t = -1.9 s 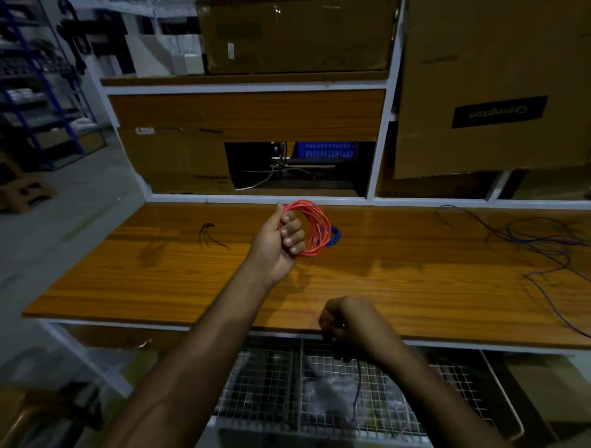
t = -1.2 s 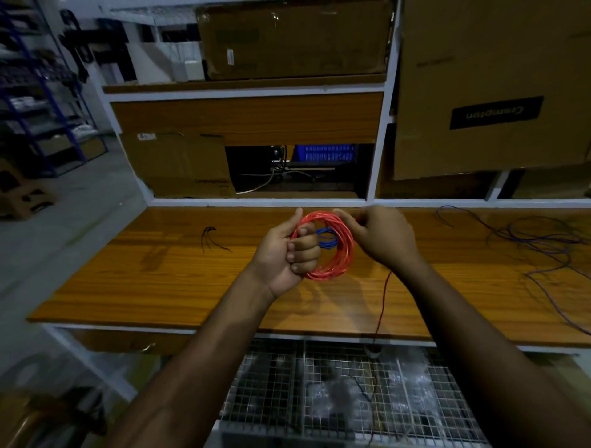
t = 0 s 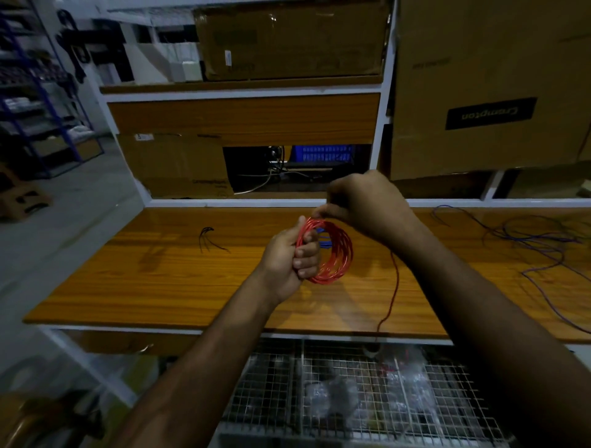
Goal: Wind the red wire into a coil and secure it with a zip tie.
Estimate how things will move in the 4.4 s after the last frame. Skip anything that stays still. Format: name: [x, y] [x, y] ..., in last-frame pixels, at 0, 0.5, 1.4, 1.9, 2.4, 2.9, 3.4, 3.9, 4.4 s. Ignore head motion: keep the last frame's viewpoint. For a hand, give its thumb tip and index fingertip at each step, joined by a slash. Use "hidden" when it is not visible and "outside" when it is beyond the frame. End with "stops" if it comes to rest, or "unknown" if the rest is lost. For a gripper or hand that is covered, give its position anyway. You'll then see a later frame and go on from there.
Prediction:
red wire: [325, 250] [295, 226] [325, 247] [302, 230] [283, 210] [275, 216] [289, 239] [279, 220] [308, 225]
left hand: [302, 219]/[308, 239] [266, 200]/[272, 217] [302, 213]/[307, 236] [276, 200]/[282, 218] [253, 189]/[258, 206] [244, 197]/[253, 211] [263, 219]/[272, 232] [249, 201]/[258, 215] [280, 199]/[285, 216]
right hand: [315, 207]/[327, 203] [361, 288]/[350, 289] [312, 203]/[318, 188] [364, 230]/[365, 246] [367, 278]/[352, 267] [365, 270]/[365, 257] [359, 234]/[350, 225] [385, 274]/[382, 277] [328, 234]/[326, 204]

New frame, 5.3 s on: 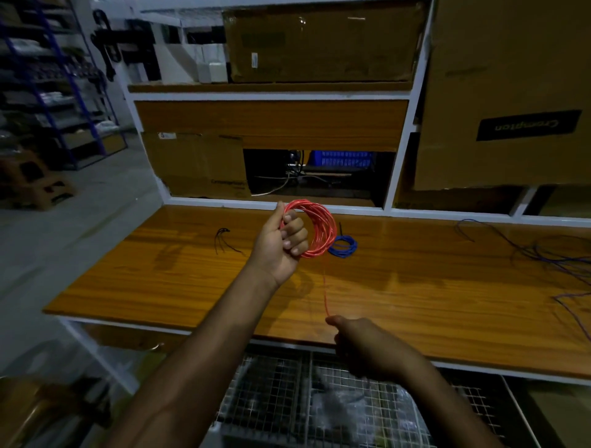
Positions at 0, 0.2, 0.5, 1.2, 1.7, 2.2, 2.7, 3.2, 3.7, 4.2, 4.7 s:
red wire: [309, 228] [322, 238] [341, 264] [304, 226] [334, 239] [334, 259] [290, 223] [281, 241] [259, 262] [244, 233] [260, 232]
left hand: [280, 204]/[289, 220] [297, 212]/[306, 229] [322, 224]/[332, 241] [272, 201]/[281, 217] [311, 217]/[321, 240] [305, 218]/[314, 243] [256, 199]/[266, 216] [272, 222]/[298, 237] [236, 223]/[231, 249] [215, 205]/[214, 226] [234, 207]/[237, 225]
right hand: [339, 342]/[329, 337] [316, 309]/[311, 315] [327, 227]/[304, 208] [373, 310]/[361, 319] [320, 295]/[299, 286] [323, 209]/[352, 214] [356, 332]/[335, 321] [278, 278]/[259, 264] [281, 229]/[296, 251] [357, 256]/[319, 276] [348, 280]/[347, 274]

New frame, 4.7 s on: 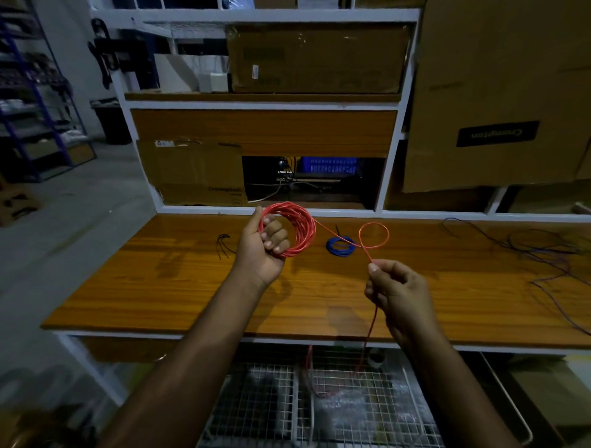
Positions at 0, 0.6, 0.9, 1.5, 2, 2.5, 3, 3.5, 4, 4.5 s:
red wire: [289, 229] [328, 221] [347, 218] [368, 237] [358, 230] [362, 228] [369, 230] [359, 219] [360, 231] [383, 251]
left hand: [261, 208]/[268, 223] [301, 201]/[310, 216] [310, 200]/[321, 214] [341, 209]/[351, 224] [333, 202]/[347, 219] [334, 200]/[348, 216] [342, 198]/[357, 216] [328, 191]/[342, 209] [317, 207]/[344, 220] [348, 220]/[379, 234]
right hand: [373, 270]/[370, 265] [400, 278]/[393, 288] [384, 288]/[378, 306] [357, 180]/[350, 184] [374, 185]/[368, 189] [379, 190]/[361, 203] [375, 191]/[369, 212] [386, 222]/[372, 232] [369, 270]/[358, 269] [355, 210]/[344, 209]

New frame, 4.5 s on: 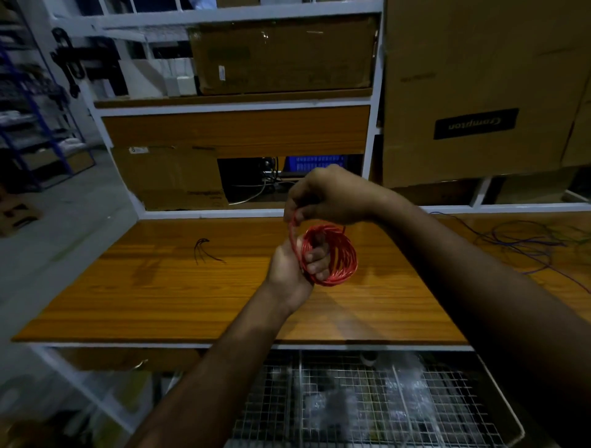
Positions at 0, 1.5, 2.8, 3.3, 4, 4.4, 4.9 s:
red wire: [329, 255] [299, 242] [216, 287] [221, 261] [164, 266] [155, 270] [160, 270]
black zip tie: hidden hidden hidden hidden [188, 246] [200, 265] [187, 255]
left hand: [297, 224]/[324, 238] [259, 221]/[280, 242] [220, 245]/[218, 273] [219, 239]/[218, 250] [170, 246]/[160, 255] [161, 250]/[152, 258] [162, 251]/[154, 258]
right hand: [296, 214]/[285, 214] [319, 239]/[320, 240] [220, 265]/[223, 259] [225, 241]/[223, 243] [195, 245]/[196, 249] [209, 274]/[211, 277] [181, 264]/[187, 257]

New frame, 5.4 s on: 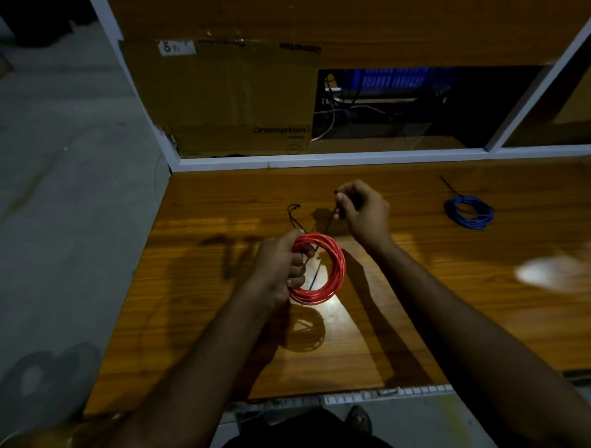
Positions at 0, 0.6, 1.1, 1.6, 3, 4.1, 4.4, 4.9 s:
red wire: [317, 269] [324, 261] [327, 258] [330, 250] [339, 256] [339, 246] stops
black zip tie: [329, 224] [318, 233] [332, 265] [314, 257] [346, 215] [345, 202] stops
left hand: [300, 231]/[309, 253] [306, 222]/[316, 225] [316, 217]/[325, 220] [318, 208]/[326, 214] [326, 216]/[330, 218] [324, 204]/[329, 206] stops
right hand: [342, 196]/[338, 193] [322, 221]/[319, 225] [324, 220]/[336, 215] [334, 270]/[318, 242] [360, 215]/[365, 214] [358, 206]/[364, 204] [356, 206]/[361, 203] [352, 207]/[357, 205]

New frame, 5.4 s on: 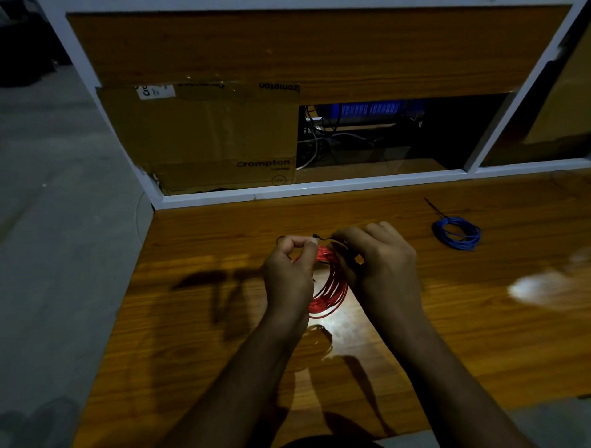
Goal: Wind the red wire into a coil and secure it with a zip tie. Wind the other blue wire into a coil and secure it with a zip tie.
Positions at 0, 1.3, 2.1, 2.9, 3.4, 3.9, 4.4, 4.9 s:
red wire: [324, 282] [329, 278] [319, 282] [333, 270] [403, 247] [404, 236] stops
black zip tie: [326, 239] [323, 246] [321, 224] [318, 224] [392, 212] stops
left hand: [312, 238]/[317, 240] [318, 233]/[329, 233] [305, 239]/[313, 241] [309, 234]/[325, 257] [389, 244]/[381, 235] [388, 227]/[378, 224] [497, 273]/[478, 246] outside
right hand: [334, 248]/[337, 237] [321, 223]/[324, 234] [331, 174]/[328, 178] [343, 260]/[335, 259] [426, 249]/[421, 245] [432, 230]/[429, 243] [521, 284]/[521, 260] outside

